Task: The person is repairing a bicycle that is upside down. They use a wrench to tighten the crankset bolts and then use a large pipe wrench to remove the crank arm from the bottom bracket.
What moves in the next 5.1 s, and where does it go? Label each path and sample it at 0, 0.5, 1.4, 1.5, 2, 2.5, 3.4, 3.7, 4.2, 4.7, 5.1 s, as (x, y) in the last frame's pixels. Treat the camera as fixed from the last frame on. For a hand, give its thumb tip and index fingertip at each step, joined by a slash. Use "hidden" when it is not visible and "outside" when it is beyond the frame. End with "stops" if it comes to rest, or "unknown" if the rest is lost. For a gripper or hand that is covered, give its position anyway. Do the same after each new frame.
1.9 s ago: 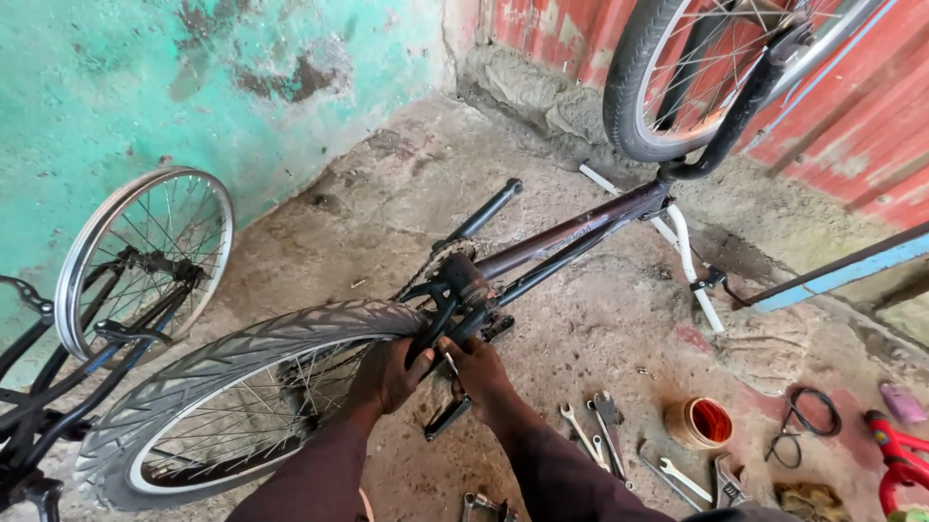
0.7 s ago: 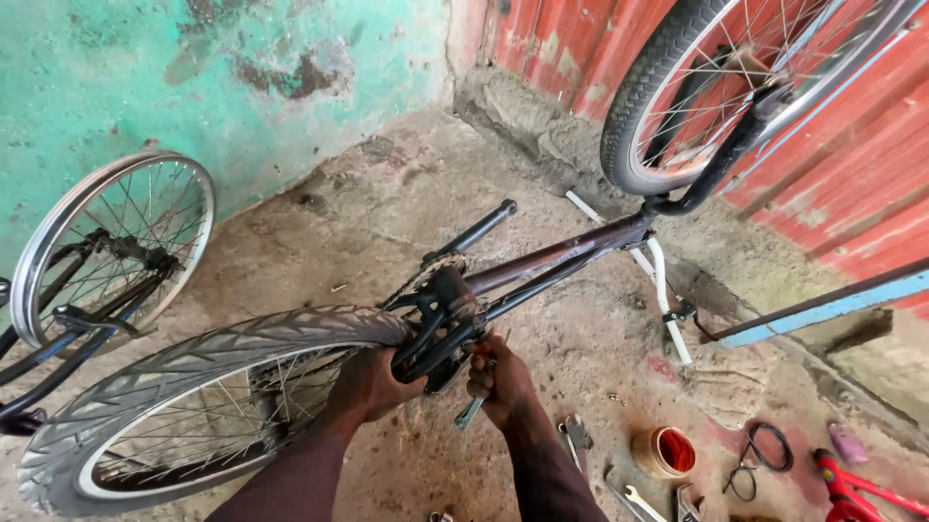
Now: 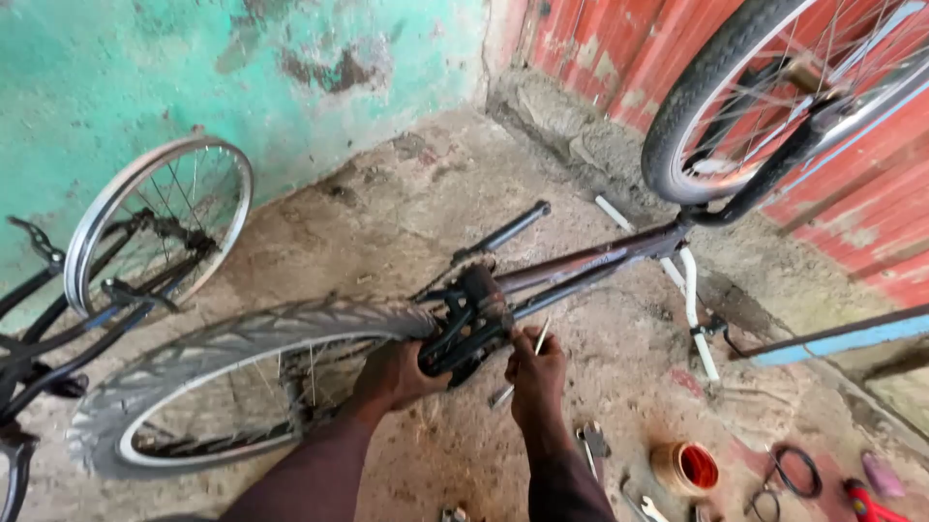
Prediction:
L-shaped metal socket wrench: (523, 368) (510, 381) (498, 394) (500, 385) (513, 363) (514, 370) (489, 390) (497, 366) (509, 377) (666, 263) (700, 256)
left hand: (455, 370)/(419, 372) (448, 371)/(419, 366) (444, 379)/(427, 358) (444, 376)/(419, 368) (443, 368)/(420, 362) (447, 369)/(424, 358) (443, 367)/(422, 360) (445, 364)/(425, 357) (443, 358)/(424, 356) (447, 368)/(438, 335) (450, 375)/(438, 352)
right hand: (517, 331)/(521, 339) (497, 336)/(509, 335) (513, 335)/(507, 337) (508, 334)/(513, 340) (495, 332)/(511, 332) (497, 329)/(504, 336) (516, 327)/(497, 339) (495, 336)/(505, 337) (498, 336)/(505, 332) (694, 225)/(682, 226) (837, 139)/(808, 156)

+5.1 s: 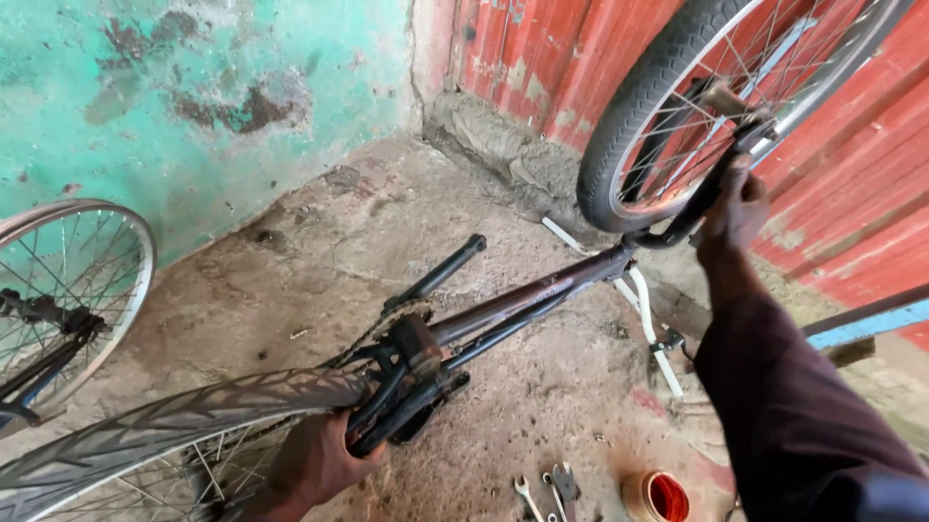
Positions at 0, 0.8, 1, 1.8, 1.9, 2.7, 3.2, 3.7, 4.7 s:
L-shaped metal socket wrench: (632, 285) (718, 259) (717, 277) (694, 273) (698, 277) (729, 303) (589, 390) (423, 497) (419, 490)
left hand: (376, 450)/(363, 423) (366, 440)/(348, 424) (345, 439)/(328, 421) (356, 448)/(341, 434) (359, 449)/(339, 441) (345, 455)/(330, 438) (353, 439)/(336, 424) (346, 442)/(328, 435) (350, 449)/(326, 439)
right hand: (747, 161)/(723, 177) (768, 176)/(743, 204) (757, 188)/(743, 218) (760, 188)/(715, 205) (776, 197)/(715, 201) (731, 235)/(739, 234) (583, 329)/(575, 324) (441, 405)/(415, 422) (438, 406)/(412, 425)

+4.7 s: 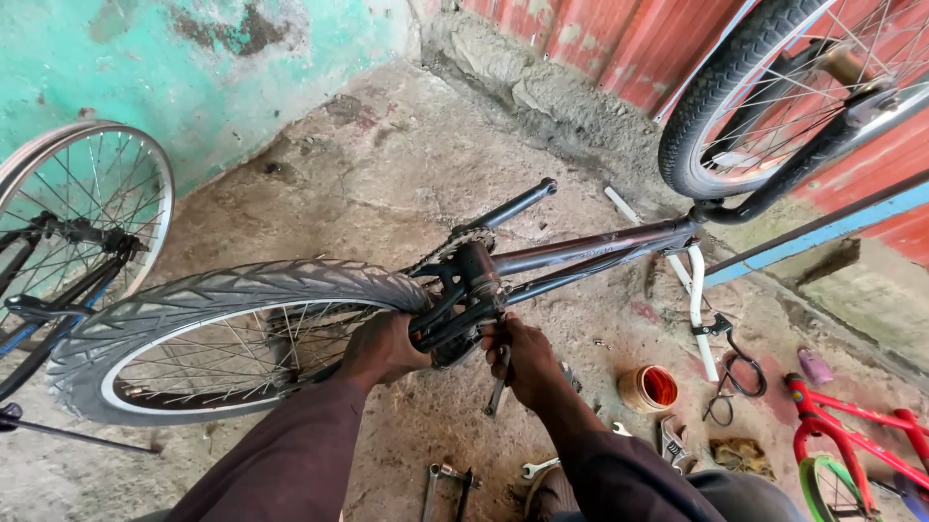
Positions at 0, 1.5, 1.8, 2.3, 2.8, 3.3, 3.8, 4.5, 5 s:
L-shaped metal socket wrench: (499, 381) (514, 372) (503, 383) (512, 383) (495, 387) (498, 384) (506, 388) (500, 388) (516, 390)
right hand: (511, 313)/(487, 330) (493, 320)/(501, 326) (501, 316)/(495, 325) (492, 323)/(502, 329) (499, 319)/(488, 332) (504, 316)/(488, 332) (496, 319)/(496, 326) (507, 314)/(487, 332) (524, 338)/(523, 349)

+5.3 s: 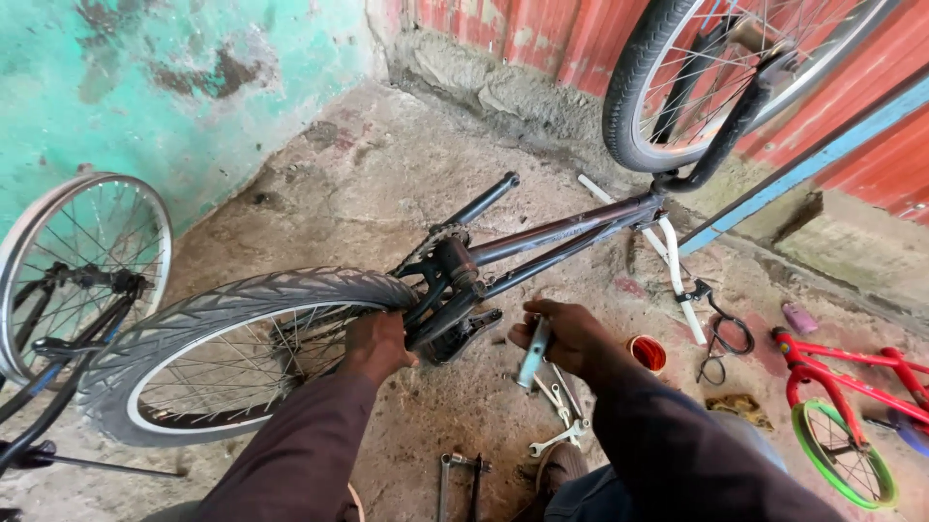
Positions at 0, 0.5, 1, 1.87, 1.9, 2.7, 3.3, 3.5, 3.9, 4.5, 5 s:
L-shaped metal socket wrench: (534, 352) (524, 325) (531, 316) (509, 298) (508, 297) (512, 275) (508, 286) (502, 289) (507, 287) (513, 286) (516, 303)
left hand: (413, 352)/(393, 331) (406, 362)/(379, 360) (482, 304)/(466, 307) (453, 275)/(453, 271) (454, 276)/(455, 270) (473, 283)/(486, 315) (470, 286)/(482, 326) (476, 286)/(486, 324) (479, 283)/(490, 325) (474, 289)/(485, 327) (479, 281)/(487, 321)
right hand: (530, 300)/(529, 313) (537, 279)/(531, 289) (527, 281)/(521, 286) (488, 279)/(491, 293) (488, 279)/(492, 292) (509, 266)/(509, 301) (497, 286)/(507, 296) (498, 288)/(505, 296) (514, 290)/(499, 296) (509, 277)/(507, 312) (511, 261)/(509, 291)

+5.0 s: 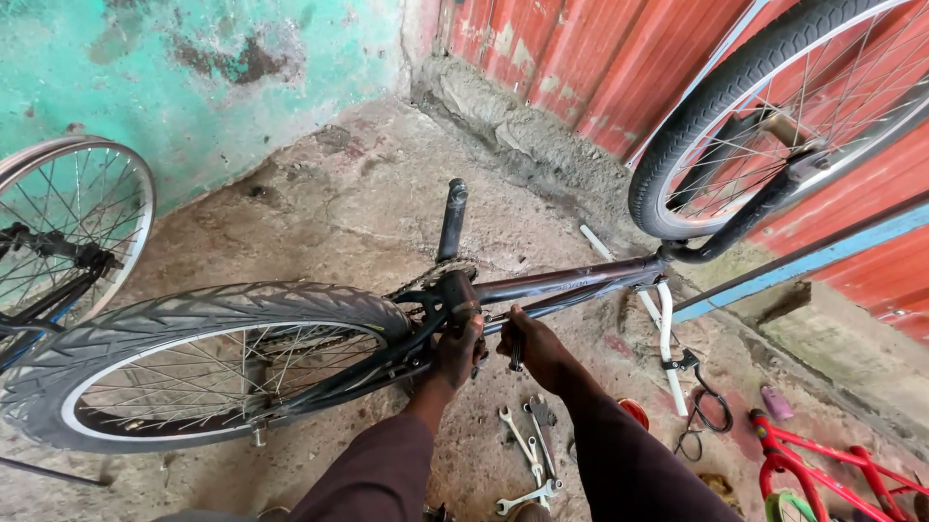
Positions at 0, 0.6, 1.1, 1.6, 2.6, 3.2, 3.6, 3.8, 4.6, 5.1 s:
L-shaped metal socket wrench: (515, 345) (537, 337) (519, 341) (537, 346) (504, 317) (495, 324) (521, 324) (524, 319) (541, 320) (545, 325)
right hand: (517, 301)/(510, 331) (514, 298)/(518, 308) (505, 306)/(506, 317) (508, 318)/(505, 326) (513, 321)/(509, 311) (501, 321)/(504, 325) (507, 325)/(531, 340) (505, 333)/(533, 328) (500, 326)/(506, 319) (520, 306)/(519, 307)

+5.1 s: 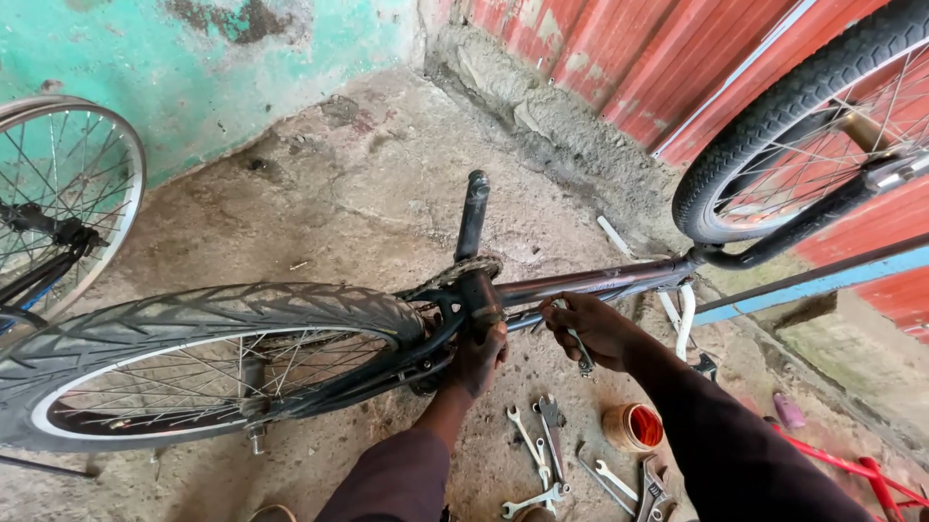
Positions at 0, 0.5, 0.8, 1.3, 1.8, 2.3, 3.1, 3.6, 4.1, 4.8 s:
L-shaped metal socket wrench: (573, 336) (548, 345) (545, 347) (547, 343) (557, 364) (569, 348) (533, 328) (548, 349) (542, 330) (560, 314)
left hand: (504, 325)/(505, 362) (500, 325)/(505, 363) (499, 324)/(506, 360) (505, 325)/(511, 363) (506, 324)/(512, 358) (507, 327)/(512, 362) (513, 333)/(503, 369) (508, 325)/(505, 361) (501, 330)/(502, 331) (504, 327)/(504, 364)
right hand: (547, 314)/(545, 315) (542, 301)/(531, 313) (543, 303)/(534, 316) (548, 311)/(541, 325) (538, 319)/(532, 331) (535, 325)/(540, 341) (550, 327)/(522, 328) (572, 315)/(537, 345) (558, 319)/(544, 331) (593, 312)/(573, 297)

